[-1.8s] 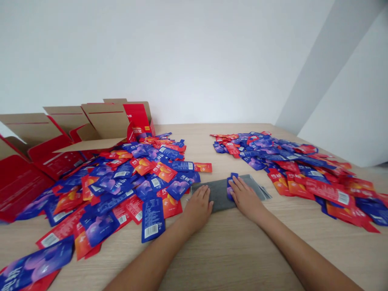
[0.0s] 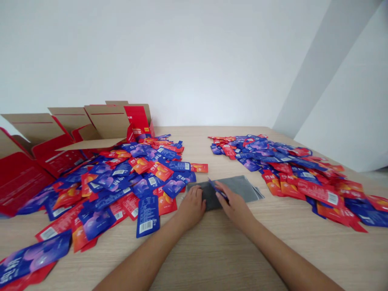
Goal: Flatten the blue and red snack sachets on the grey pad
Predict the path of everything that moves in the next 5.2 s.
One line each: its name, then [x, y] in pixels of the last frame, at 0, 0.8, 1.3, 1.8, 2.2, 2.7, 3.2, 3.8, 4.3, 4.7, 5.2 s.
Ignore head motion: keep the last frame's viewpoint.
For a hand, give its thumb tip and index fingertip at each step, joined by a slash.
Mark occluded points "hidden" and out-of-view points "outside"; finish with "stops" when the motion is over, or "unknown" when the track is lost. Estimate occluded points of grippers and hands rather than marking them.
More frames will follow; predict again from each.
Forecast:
blue snack sachet: [219, 191] [213, 195] [223, 198] [193, 199] [169, 201] [139, 202] stops
red snack sachet: hidden hidden [273, 175] [270, 174] [265, 167] [217, 194] [226, 187] [214, 190] [217, 194] [222, 189] [223, 192]
left hand: [202, 200]/[205, 193] [202, 200]/[205, 193] [210, 200]/[216, 196] [157, 153]/[159, 149] [181, 168]/[184, 167] [211, 201]/[208, 188] [212, 203]/[208, 188] [208, 202]/[206, 188] stops
right hand: [218, 193]/[213, 182] [212, 212]/[208, 199] [232, 185]/[223, 180] [265, 181]/[272, 176] [267, 174]/[267, 166] [220, 196]/[213, 187] [233, 189]/[225, 180] [217, 197]/[211, 186] [218, 209]/[213, 191] [218, 200]/[217, 185] [229, 189]/[222, 178]

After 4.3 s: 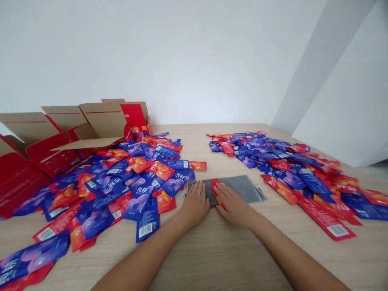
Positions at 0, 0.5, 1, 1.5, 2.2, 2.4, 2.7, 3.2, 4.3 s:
red snack sachet: [217, 192] [222, 186] [223, 189] [216, 181] [217, 182] [194, 160] hidden hidden hidden
red snack sachet: [281, 189] [281, 189] [281, 189] [281, 189] [269, 179] [265, 173] [261, 173] [222, 190] [209, 194]
left hand: [207, 199]/[205, 185] [207, 198]/[205, 185] [208, 199]/[206, 185] [208, 199]/[206, 185] [208, 190]/[213, 188] [185, 157]/[186, 166] [152, 145]/[163, 152] [208, 198]/[210, 186] [206, 197]/[204, 185]
right hand: [218, 206]/[212, 188] [217, 197]/[217, 182] [229, 186]/[221, 175] [216, 193]/[210, 182] [265, 180]/[264, 179] [267, 178]/[263, 176] [255, 167]/[252, 159] [216, 189]/[213, 177] [213, 199]/[205, 188]

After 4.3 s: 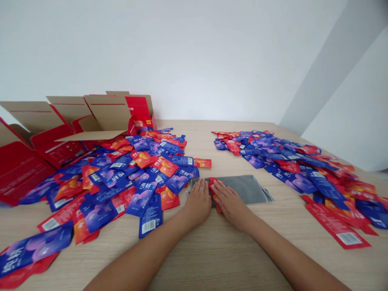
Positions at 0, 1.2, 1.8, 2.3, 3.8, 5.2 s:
red snack sachet: [215, 194] [228, 185] [226, 178] [237, 193] hidden hidden
red snack sachet: [336, 226] [336, 226] [336, 226] [336, 226] [223, 183] [217, 182]
left hand: [209, 195]/[207, 183] [209, 195]/[207, 183] [208, 195]/[207, 183] [233, 205]/[229, 183] [210, 198]/[209, 185] [207, 197]/[204, 184]
right hand: [217, 198]/[209, 187] [230, 191]/[220, 177] [221, 188]/[222, 177] [257, 186]/[258, 174] [225, 188]/[224, 179] [215, 191]/[215, 179]

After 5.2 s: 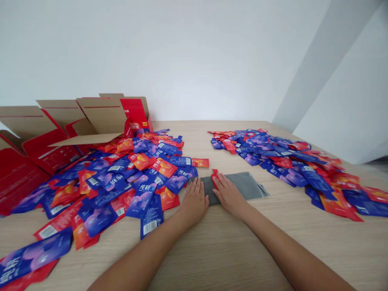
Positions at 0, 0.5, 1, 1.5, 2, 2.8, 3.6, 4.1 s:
red snack sachet: [215, 181] [214, 193] [212, 189] [214, 188] [223, 195] hidden [205, 167] [205, 167]
blue snack sachet: [294, 176] [294, 176] [294, 176] [294, 176] [295, 176] [232, 178] [228, 179] [209, 187]
left hand: [206, 196]/[203, 183] [204, 195]/[203, 183] [205, 196]/[203, 183] [205, 196]/[205, 182] [218, 202]/[229, 194] [205, 200]/[203, 183] [213, 199]/[208, 184] [213, 200]/[206, 185]
right hand: [214, 190]/[213, 178] [219, 206]/[207, 188] [218, 192]/[210, 182] [220, 188]/[212, 183] [280, 176]/[291, 170] [243, 174]/[235, 170] [229, 183]/[226, 175] [215, 193]/[207, 182]

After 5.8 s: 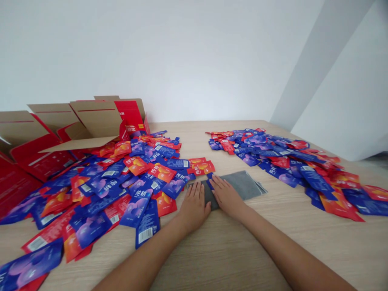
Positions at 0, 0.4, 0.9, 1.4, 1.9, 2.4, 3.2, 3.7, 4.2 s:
blue snack sachet: [212, 184] [216, 193] [219, 191] [166, 150] [182, 165] stops
blue snack sachet: hidden hidden hidden hidden hidden [268, 166] [207, 185] [226, 181] [211, 191]
left hand: [209, 202]/[204, 186] [215, 209]/[208, 184] [217, 200]/[226, 191] [165, 160]/[172, 147] [213, 206]/[216, 191] [218, 213]/[216, 194] [203, 202]/[204, 186] [202, 201]/[205, 190] [203, 203]/[204, 185]
right hand: [214, 191]/[208, 182] [223, 184]/[216, 180] [263, 177]/[269, 172] [276, 175]/[289, 171] [264, 173]/[270, 168] [269, 168]/[270, 158] [209, 193]/[203, 184] [230, 188]/[223, 180] [212, 196]/[205, 183]

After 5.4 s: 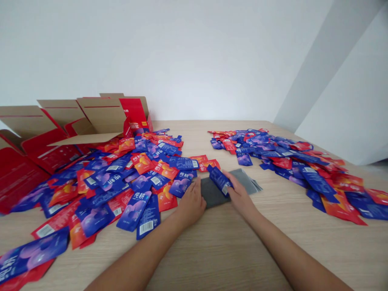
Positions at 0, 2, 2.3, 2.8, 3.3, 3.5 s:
blue snack sachet: [244, 158] [246, 156] [237, 154] [218, 190] [228, 177] [227, 178]
left hand: [201, 198]/[202, 179] [251, 163]/[249, 157] [235, 163]/[240, 158] [213, 212]/[220, 202] [211, 208]/[206, 190] [212, 208]/[205, 189]
right hand: [228, 186]/[222, 170] [235, 180]/[233, 175] [236, 180]/[232, 175] [230, 180]/[226, 173] [225, 184]/[220, 176] [230, 183]/[225, 175]

